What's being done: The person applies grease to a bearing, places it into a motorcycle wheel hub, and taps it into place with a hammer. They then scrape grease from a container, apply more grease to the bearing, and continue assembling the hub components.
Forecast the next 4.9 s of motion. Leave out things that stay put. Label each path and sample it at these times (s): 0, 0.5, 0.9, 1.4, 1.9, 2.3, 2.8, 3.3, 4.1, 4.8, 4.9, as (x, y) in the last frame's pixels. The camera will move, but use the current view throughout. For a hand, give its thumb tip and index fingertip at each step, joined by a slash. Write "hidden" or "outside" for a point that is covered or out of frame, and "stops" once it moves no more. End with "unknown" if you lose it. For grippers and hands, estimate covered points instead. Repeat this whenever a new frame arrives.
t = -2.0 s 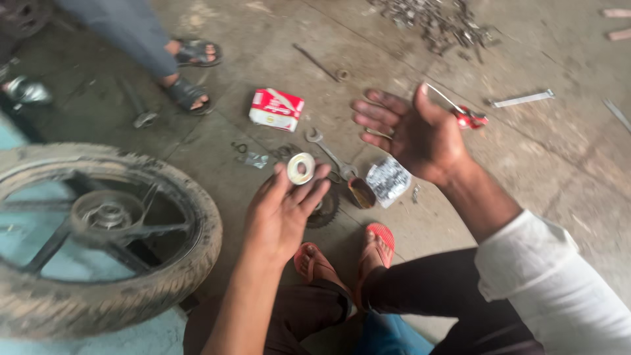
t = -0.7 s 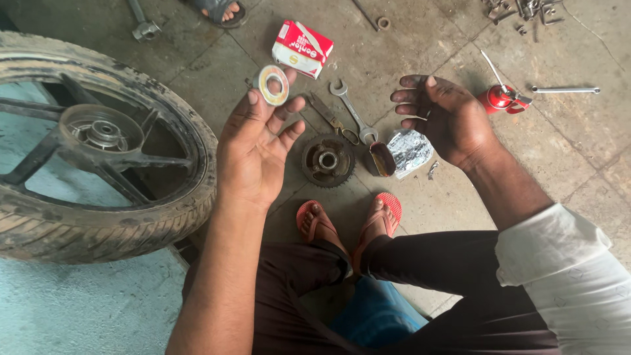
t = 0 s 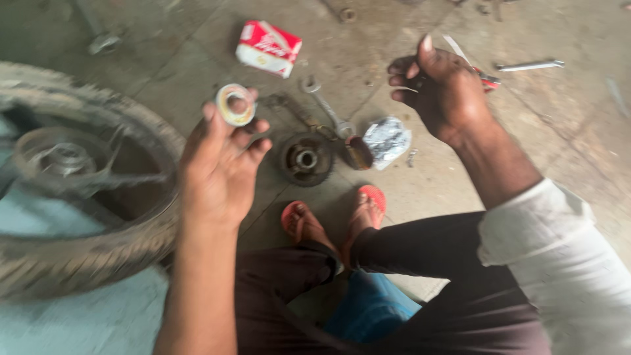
metal ball bearing: (235, 105) (282, 119) (296, 126) (294, 125) (281, 131) (283, 113) (292, 101) (287, 87) (280, 108) (305, 131) (308, 133)
dark grey rag: hidden hidden hidden hidden outside (478, 115) (386, 128) (395, 140) stops
small brown grease container: (357, 153) (357, 153) (357, 153) (357, 153) (357, 153) (357, 153) (357, 153) (351, 141) (356, 147) hidden hidden
left hand: (203, 113)/(233, 101) (248, 115)/(283, 117) (270, 129)/(298, 121) (269, 127)/(298, 122) (257, 130)/(284, 125) (253, 121)/(286, 108) (265, 111)/(294, 95) (263, 94)/(287, 96) (249, 112)/(277, 105) (278, 138)/(299, 133) (280, 138)/(300, 138)
right hand: (429, 38)/(418, 71) (464, 30)/(448, 39) outside (571, 6)/(519, 12) outside (441, 91)/(438, 98) (382, 137)/(372, 124) (364, 163)/(359, 145) (366, 127)/(351, 115) (369, 193)/(333, 126) (371, 193)/(334, 133)

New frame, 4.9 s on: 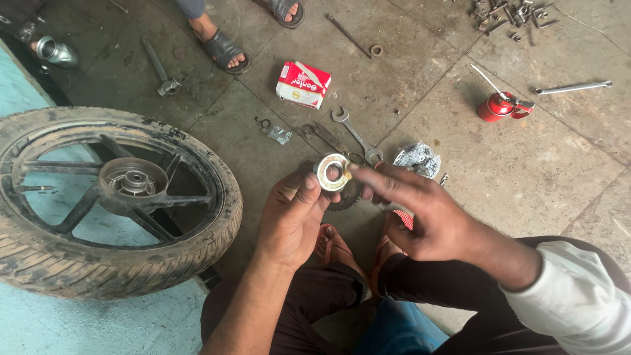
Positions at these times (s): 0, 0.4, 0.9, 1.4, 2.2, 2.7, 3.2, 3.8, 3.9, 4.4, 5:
metal ball bearing: (333, 173) (335, 177) (331, 175) (340, 170) (334, 176) (326, 176) (322, 168) (323, 172) (321, 170) (321, 164) (316, 167)
left hand: (308, 178)/(327, 177) (312, 184)/(334, 179) (313, 192)/(327, 175) (307, 190)/(339, 174) (321, 187)/(333, 177) (301, 177)/(319, 171) (305, 179)/(318, 171) (291, 169)/(311, 165) (296, 167)/(313, 165) (309, 179)/(316, 166) (290, 162)/(309, 160)
right hand: (396, 226)/(357, 172) (399, 215)/(354, 186) (394, 212)/(355, 184) (398, 209)/(365, 173) (390, 207)/(351, 187) (382, 209)/(346, 175) (375, 210)/(347, 173) (374, 203)/(345, 160) (369, 215)/(339, 171) (370, 208)/(347, 162) (366, 207)/(348, 152)

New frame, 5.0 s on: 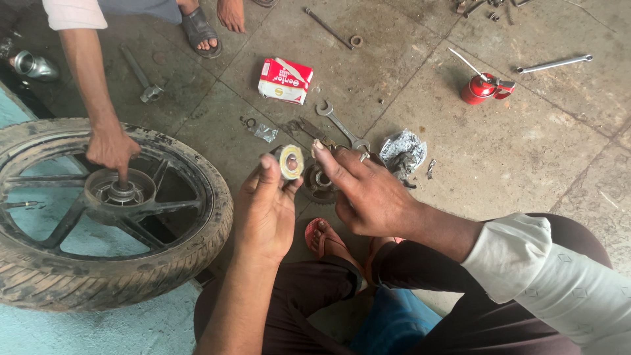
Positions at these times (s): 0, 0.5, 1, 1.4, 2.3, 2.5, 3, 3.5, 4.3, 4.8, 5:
metal ball bearing: (290, 162) (299, 159) (294, 154) (295, 148) (270, 122) (284, 127) (306, 152) (313, 132) (331, 140) (353, 163) (356, 165)
small brown grease container: hidden hidden hidden hidden (371, 159) (368, 160) (449, 145) (503, 170) stops
toothed sprocket hub: (321, 180) (321, 180) (321, 180) (321, 180) (321, 180) (321, 180) (321, 180) (321, 180) (351, 159) stops
left hand: (262, 159)/(282, 155) (278, 168)/(290, 152) (284, 171)/(288, 152) (290, 167)/(289, 143) (268, 136)/(268, 121) (286, 141)/(284, 127) (308, 163)/(306, 153) (314, 146)/(309, 137) (333, 154)/(327, 143) (357, 172)/(351, 168) (359, 174)/(354, 169)
right hand: (347, 197)/(321, 144) (351, 192)/(314, 139) (346, 203)/(315, 158) (346, 203)/(320, 157) (373, 181)/(379, 148) (368, 174)/(370, 134) (462, 152)/(452, 118) (478, 148)/(463, 114) (370, 152)/(371, 148) (414, 121)/(409, 102) (402, 176)/(393, 150)

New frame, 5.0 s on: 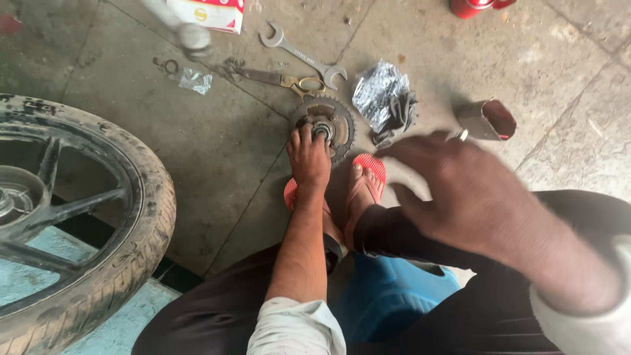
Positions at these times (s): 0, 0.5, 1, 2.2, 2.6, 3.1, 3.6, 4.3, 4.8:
metal ball bearing: (322, 131) (324, 130) (322, 131) (321, 155) stops
steel hammer: (177, 24) (177, 24) (177, 24) (238, 51) (369, 174) (513, 221) (514, 212) (519, 189) (462, 217)
thin steel punch rod: outside outside outside outside outside hidden hidden (369, 77) (303, 136)
left hand: (328, 143)/(321, 136) (328, 142)/(322, 137) (323, 143)/(319, 138) (241, 158)/(237, 148) (256, 127)/(249, 133) (302, 75)/(303, 86) (306, 55)/(274, 60) (370, 96)/(370, 97) (315, 140)/(316, 135)
right hand: (399, 182)/(384, 144) (405, 171)/(392, 142) (399, 161)/(387, 140) (302, 104)/(289, 96) (372, 162)/(373, 155) (485, 142)/(508, 119) unknown

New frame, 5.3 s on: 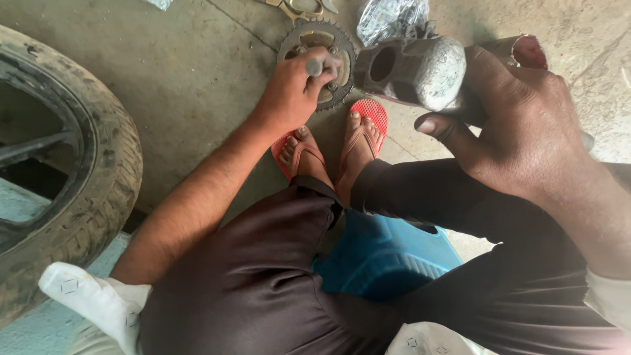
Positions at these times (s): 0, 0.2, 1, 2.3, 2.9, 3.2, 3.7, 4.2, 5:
steel hammer: (454, 91) (438, 91) (409, 96) (394, 98) (394, 93) (392, 94) (388, 93) (380, 96) (388, 94)
left hand: (333, 73)/(333, 68) (333, 72)/(341, 56) (316, 81)/(323, 63) (313, 87)/(317, 76) (311, 79)/(315, 62) (309, 82)/(313, 69) (313, 76)/(316, 71) (307, 83)/(305, 70) (322, 81)/(322, 72)
right hand: (427, 124)/(459, 91) (410, 120)/(428, 58) (381, 113)/(389, 56) (361, 115)/(368, 58) (359, 109)/(366, 51) (352, 110)/(360, 53) (356, 113)/(365, 64) (339, 113)/(356, 70) (352, 102)/(371, 61)

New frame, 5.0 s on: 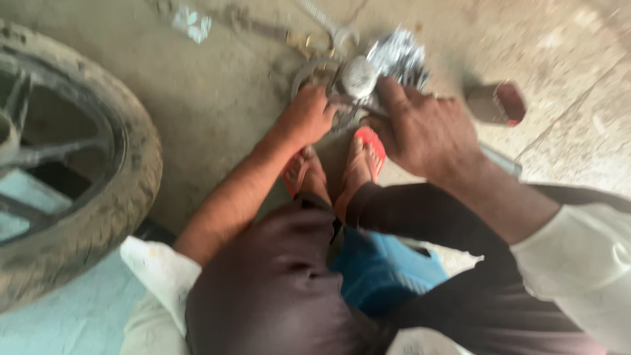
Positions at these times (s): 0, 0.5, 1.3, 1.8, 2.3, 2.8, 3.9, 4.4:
right hand: (372, 119)/(391, 86) (366, 117)/(388, 88) (362, 127)/(382, 91) (358, 121)/(376, 77) (361, 121)/(381, 87) (363, 124)/(380, 85) (371, 116)/(392, 86) (360, 126)/(381, 83)

